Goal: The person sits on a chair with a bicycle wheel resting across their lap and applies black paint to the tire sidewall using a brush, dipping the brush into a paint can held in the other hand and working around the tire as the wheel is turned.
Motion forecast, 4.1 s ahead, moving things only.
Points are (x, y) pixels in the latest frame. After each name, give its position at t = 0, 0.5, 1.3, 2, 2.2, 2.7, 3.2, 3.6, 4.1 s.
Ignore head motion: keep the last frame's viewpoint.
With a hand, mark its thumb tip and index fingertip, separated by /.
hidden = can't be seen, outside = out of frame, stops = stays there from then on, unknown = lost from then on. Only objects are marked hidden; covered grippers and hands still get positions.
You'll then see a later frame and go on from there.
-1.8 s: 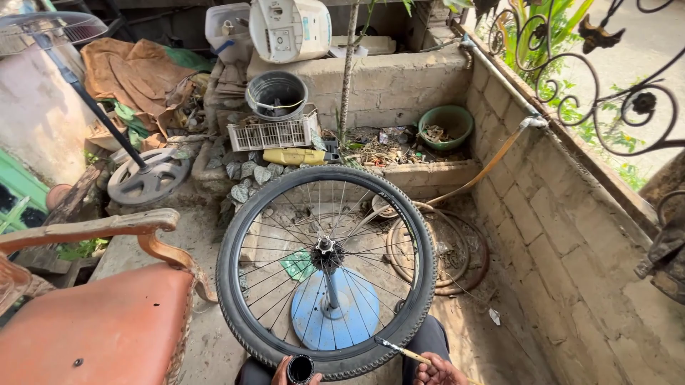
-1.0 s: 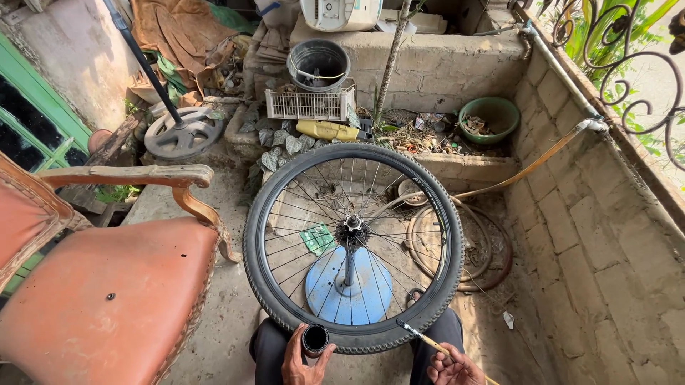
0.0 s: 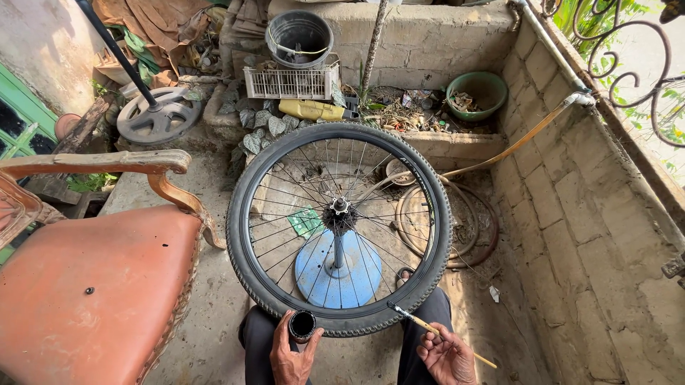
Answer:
small can of black paint: (301, 326) (306, 309) (309, 290) (309, 295) (308, 299) (320, 290) (321, 292) (300, 290) (302, 287)
long wooden paintbrush: (442, 336) (441, 315) (434, 295) (438, 302) (467, 304) (482, 287) (482, 288) (452, 311) (450, 303)
left hand: (320, 327)/(290, 310) (323, 311)/(295, 296) (325, 292)/(299, 277) (325, 297)/(299, 284) (324, 301)/(297, 285) (338, 293)/(310, 277) (338, 293)/(311, 276) (316, 293)/(289, 277) (319, 290)/(290, 274)
right hand: (442, 317)/(425, 312) (442, 303)/(428, 299) (434, 284)/(423, 280) (437, 288)/(424, 285) (449, 280)/(425, 283) (452, 296)/(475, 312) (472, 294)/(466, 300) (439, 290)/(421, 288) (444, 289)/(430, 286)

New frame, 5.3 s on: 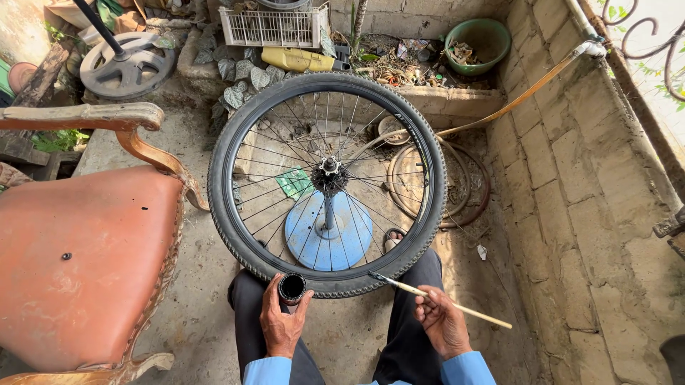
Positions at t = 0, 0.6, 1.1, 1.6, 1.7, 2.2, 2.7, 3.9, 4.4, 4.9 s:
small can of black paint: (291, 290) (272, 291) (262, 270) (266, 272) (266, 279) (268, 284) (262, 293) (256, 306) stops
long wooden paintbrush: (440, 301) (411, 284) (369, 195) (354, 192) (353, 197) (353, 200) (361, 218) (341, 219) (340, 218) (345, 224)
left hand: (310, 292)/(279, 275) (289, 293)/(261, 276) (276, 271)/(251, 255) (281, 276)/(255, 258) (280, 282)/(255, 265) (283, 288)/(258, 270) (275, 296)/(250, 278) (272, 309)/(246, 291) stops
right hand: (432, 289)/(419, 285) (389, 270)/(382, 265) (352, 184)/(353, 179) (334, 183)/(336, 178) (335, 188)/(337, 184) (333, 191)/(334, 186) (341, 208)/(343, 201) (322, 206)/(323, 200) (323, 206)/(323, 202) (326, 215)/(323, 209)

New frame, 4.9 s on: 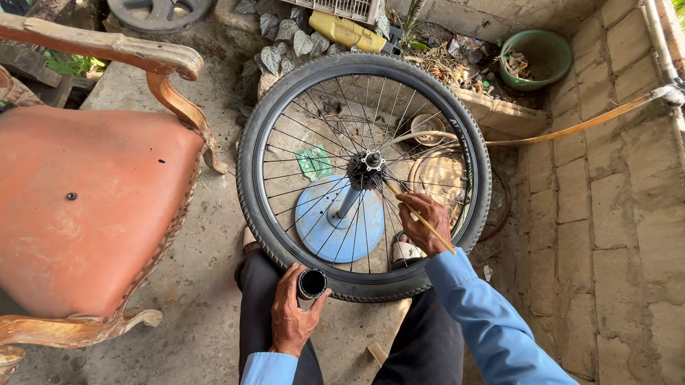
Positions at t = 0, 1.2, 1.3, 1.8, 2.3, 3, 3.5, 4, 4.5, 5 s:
small can of black paint: (311, 286) (314, 293) (314, 294) (315, 299) (301, 299) (294, 303) (297, 303) (310, 305) (314, 304) (318, 306)
long wooden paintbrush: (418, 216) (466, 256) (479, 288) (445, 334) (367, 316) (351, 317) (386, 324) (419, 346) (452, 332) (431, 326)
left hand: (327, 292)/(301, 268) (331, 298)/(304, 274) (331, 299)/(305, 275) (332, 304)/(306, 279) (317, 307)/(291, 280) (310, 310)/(284, 283) (313, 311)/(288, 283) (326, 313)/(299, 286) (330, 310)/(303, 285) (335, 311)/(309, 286)
right hand: (400, 203)/(396, 195) (441, 240)/(440, 227) (449, 267)/(447, 255) (406, 321)/(401, 309) (330, 314)/(331, 305) (317, 315)/(318, 305) (345, 318)/(343, 309) (375, 335)/(369, 328) (418, 316)/(413, 306) (400, 311)/(397, 306)

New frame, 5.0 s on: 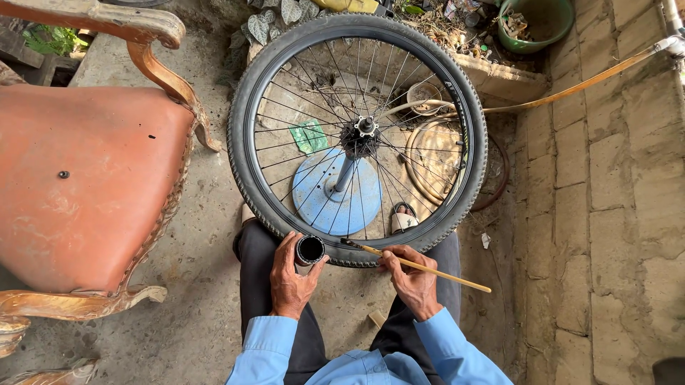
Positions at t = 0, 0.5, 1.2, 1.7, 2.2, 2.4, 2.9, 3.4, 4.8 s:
small can of black paint: (308, 252) (309, 253) (317, 253) (320, 253) (321, 253) (323, 253) (326, 253) (323, 257) (321, 258)
long wooden paintbrush: (416, 265) (426, 268) (458, 266) (457, 266) (462, 266) (483, 265) (442, 262) (432, 267) (435, 261)
left hand: (325, 258)/(298, 234) (325, 258)/(299, 235) (335, 258)/(308, 234) (336, 258)/(311, 234) (339, 259)/(312, 234) (340, 259)/(314, 234) (343, 259)/(316, 236) (340, 263)/(314, 239) (337, 264)/(311, 239)
right hand: (387, 253)/(384, 249) (398, 255)/(395, 251) (430, 253)/(425, 249) (427, 252)/(423, 250) (433, 252)/(429, 248) (454, 250)/(449, 247) (412, 250)/(407, 248) (402, 256)/(400, 255) (406, 256)/(401, 249)

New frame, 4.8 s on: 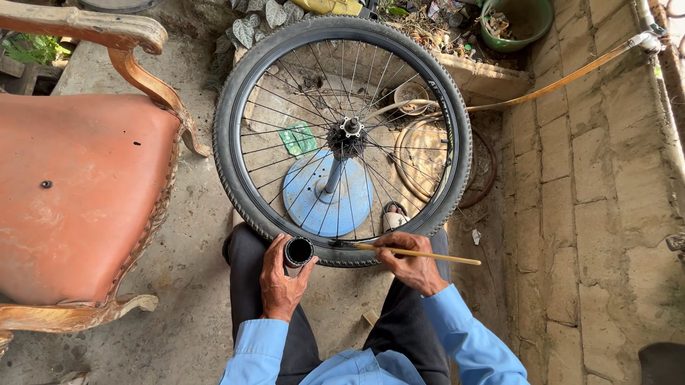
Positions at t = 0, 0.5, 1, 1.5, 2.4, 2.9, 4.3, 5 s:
long wooden paintbrush: (408, 252) (419, 246) (408, 248) (405, 251) (408, 252) (417, 252) (431, 245) (446, 242)
right hand: (379, 249)/(375, 243) (390, 243)/(384, 238) (376, 246)/(375, 241) (376, 249)/(374, 245) (380, 249)/(377, 246) (388, 250)/(386, 246) (400, 241)/(397, 240) (418, 239)/(414, 239)

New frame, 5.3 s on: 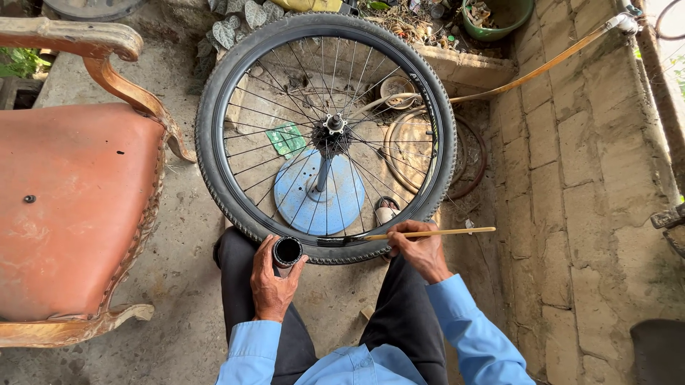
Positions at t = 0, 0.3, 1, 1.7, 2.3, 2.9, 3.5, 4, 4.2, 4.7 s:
bicycle wheel with black tire: (325, 138) (325, 138) (325, 138) (325, 138) (325, 138) (325, 138) (325, 138) (334, 143) stops
small can of black paint: (286, 255) (287, 254) (288, 257) (288, 258) (288, 256) (287, 257) (285, 264) (307, 280) (306, 277) (298, 278)
long wooden paintbrush: (423, 233) (436, 236) (430, 243) (437, 241) (486, 196) (484, 191) (517, 206) (482, 169) (484, 175) (482, 212)
left hand: (305, 259)/(276, 237) (306, 260)/(277, 238) (307, 261)/(278, 240) (306, 262)/(278, 240) (308, 259)/(278, 238) (307, 261)/(277, 240) (307, 266)/(275, 246) (328, 282)/(299, 260) (327, 279)/(299, 257) (320, 277)/(289, 259)
right hand: (391, 233)/(390, 232) (407, 234)/(404, 233) (399, 243)/(397, 240) (407, 240)/(404, 237) (481, 180)/(476, 174) (472, 175)/(469, 170) (495, 181)/(488, 172) (469, 146)/(468, 147) (467, 151)/(468, 151) (457, 192)/(459, 187)

